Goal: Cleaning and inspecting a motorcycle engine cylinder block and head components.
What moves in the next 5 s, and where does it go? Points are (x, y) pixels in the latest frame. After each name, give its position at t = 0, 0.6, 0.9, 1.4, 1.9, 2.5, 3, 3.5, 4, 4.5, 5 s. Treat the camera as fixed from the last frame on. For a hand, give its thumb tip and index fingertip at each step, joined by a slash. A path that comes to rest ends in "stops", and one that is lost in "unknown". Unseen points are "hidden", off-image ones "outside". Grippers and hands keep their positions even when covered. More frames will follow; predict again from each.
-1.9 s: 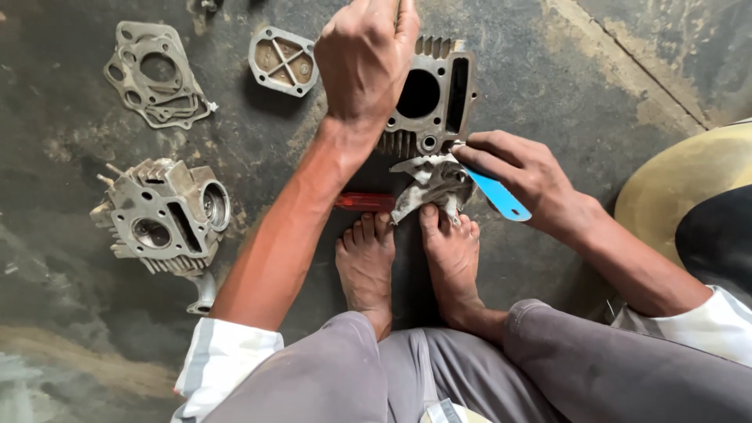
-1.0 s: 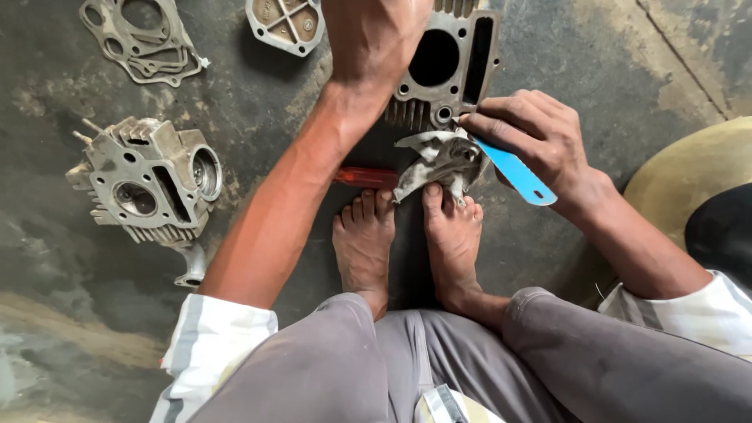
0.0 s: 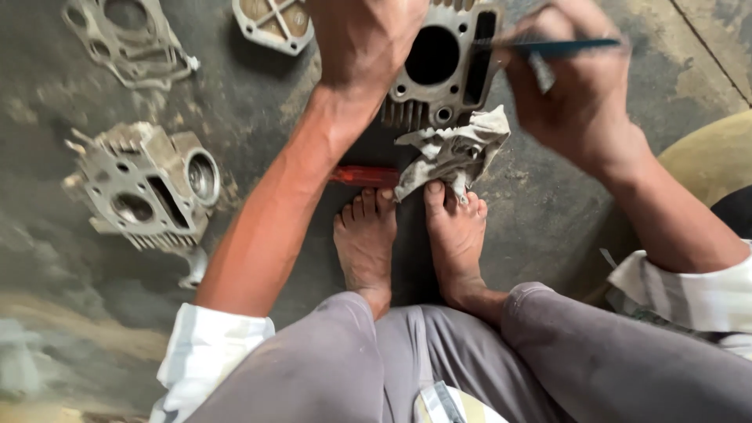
finned metal cylinder block: (435, 54) (447, 43) (441, 52) (437, 56) (434, 58) (435, 52) (429, 63) (437, 71) (439, 48) (423, 57) (430, 63)
blue hacksaw blade scraper: (552, 47) (523, 150) (520, 158) (517, 157) (511, 152) (525, 110) (493, 169) (495, 180) (514, 152) (520, 93) (486, 119)
right hand: (501, 41)/(506, 46) (502, 109)/(483, 73) (494, 124)/(478, 88) (490, 122)/(476, 88) (488, 105)/(475, 72) (484, 92)/(480, 60) (472, 137)/(457, 103) (470, 113)/(463, 97) (490, 115)/(473, 89) (490, 67)/(483, 43) (473, 80)/(470, 45)

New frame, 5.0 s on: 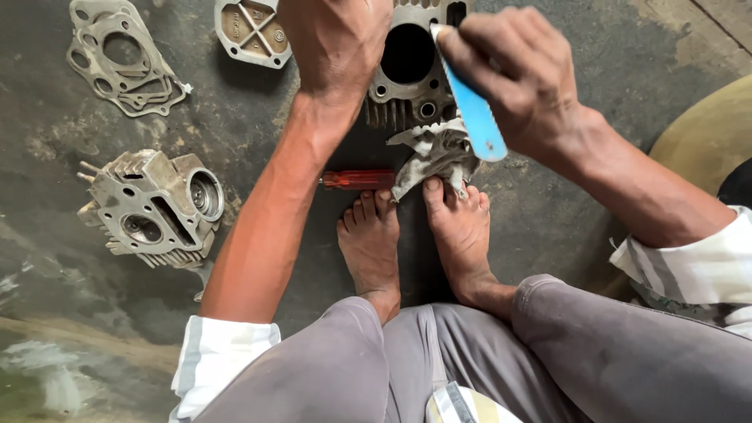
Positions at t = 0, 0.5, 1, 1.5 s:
finned metal cylinder block: (415, 55) (420, 62) (416, 75) (403, 78)
blue hacksaw blade scraper: (471, 103) (485, 50) (542, 106) (533, 109)
left hand: outside outside (332, 1)/(331, 13) (309, 66)/(307, 73)
right hand: (455, 66)/(445, 32) (461, 38)/(468, 3) (510, 46)/(493, 27) (491, 106)/(465, 88)

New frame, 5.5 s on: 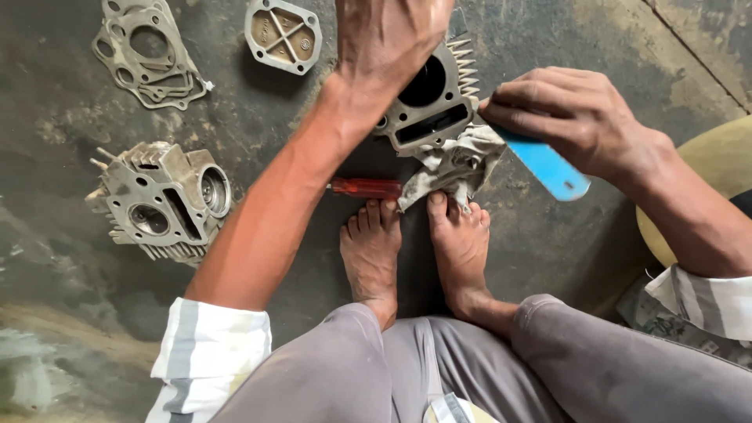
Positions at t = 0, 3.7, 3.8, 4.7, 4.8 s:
blue hacksaw blade scraper: (538, 159) (487, 191) (482, 187) (497, 157) (499, 180)
left hand: outside/(417, 7) outside unknown
right hand: (505, 131)/(488, 110) (461, 162)/(448, 137) (460, 161)/(444, 133) (468, 115)/(452, 92) (471, 125)/(455, 103)

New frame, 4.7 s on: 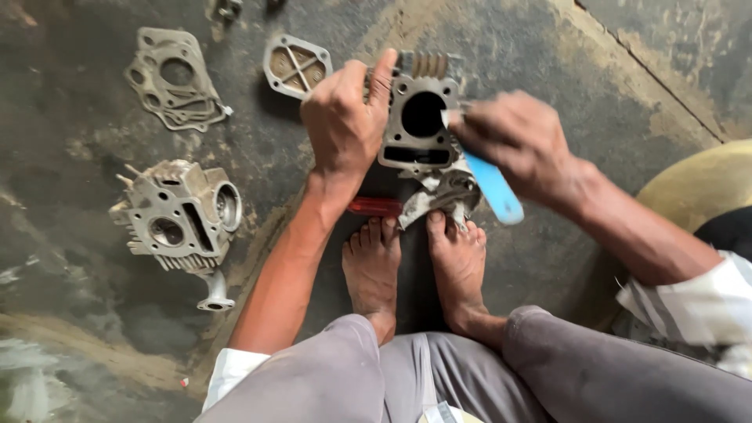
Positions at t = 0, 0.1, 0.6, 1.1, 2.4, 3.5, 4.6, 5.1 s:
finned metal cylinder block: (423, 116) (425, 117) (424, 120) (414, 115) (419, 126) stops
blue hacksaw blade scraper: (489, 179) (491, 200) (497, 169) (476, 199) (484, 176) (501, 182) (496, 173) (487, 154)
left hand: (388, 53)/(364, 89) (394, 53)/(368, 89) (418, 39)/(377, 75) (380, 47)/(364, 94) (421, 48)/(381, 80) (439, 60)/(399, 73) (373, 86)/(355, 120) (380, 94)/(357, 125)
right hand: (463, 142)/(449, 122) (466, 150)/(451, 131) (468, 134)/(458, 116) (465, 156)/(453, 135) (462, 144)/(447, 123) (476, 142)/(462, 124) (458, 154)/(431, 131) (440, 133)/(428, 113)

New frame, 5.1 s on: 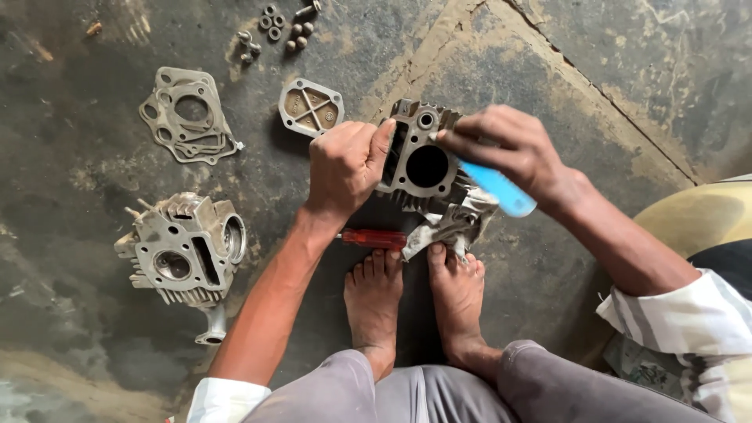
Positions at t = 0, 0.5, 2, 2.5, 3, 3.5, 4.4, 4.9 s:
blue hacksaw blade scraper: (491, 182) (490, 196) (486, 169) (476, 167) (489, 167) (474, 168) (484, 173) (471, 160)
right hand: (446, 161)/(437, 141) (466, 148)/(458, 131) (462, 148)/(444, 121) (454, 146)/(443, 113) (457, 146)/(450, 117) (452, 142)/(444, 111) (451, 146)/(450, 112) (449, 130)/(445, 103)

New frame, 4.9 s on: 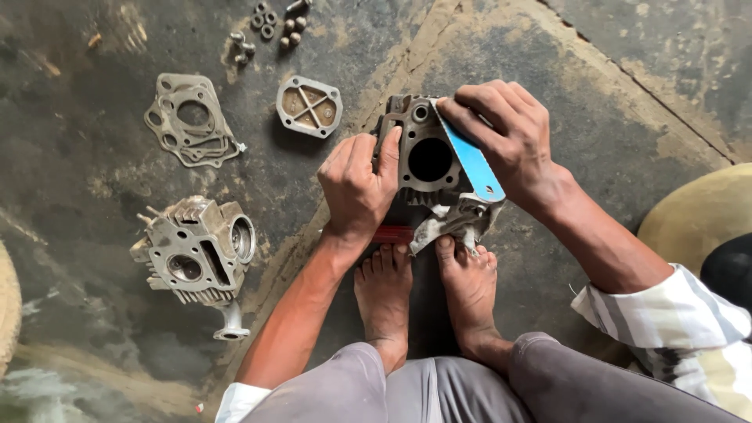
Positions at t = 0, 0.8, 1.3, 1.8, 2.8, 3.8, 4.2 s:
blue hacksaw blade scraper: (472, 161) (477, 171) (483, 186) (485, 174) (490, 143) (518, 166) (519, 148)
left hand: (396, 129)/(375, 158) (396, 128)/(375, 156) (394, 133)/(373, 159) (396, 132)/(376, 161) (400, 132)/(376, 160) (415, 122)/(377, 134) (415, 127)/(380, 138)
right hand: (449, 130)/(443, 103) (453, 138)/(444, 110) (456, 153)/(447, 129) (457, 136)/(443, 114) (457, 131)/(436, 108) (481, 137)/(471, 120) (479, 126)/(465, 110)

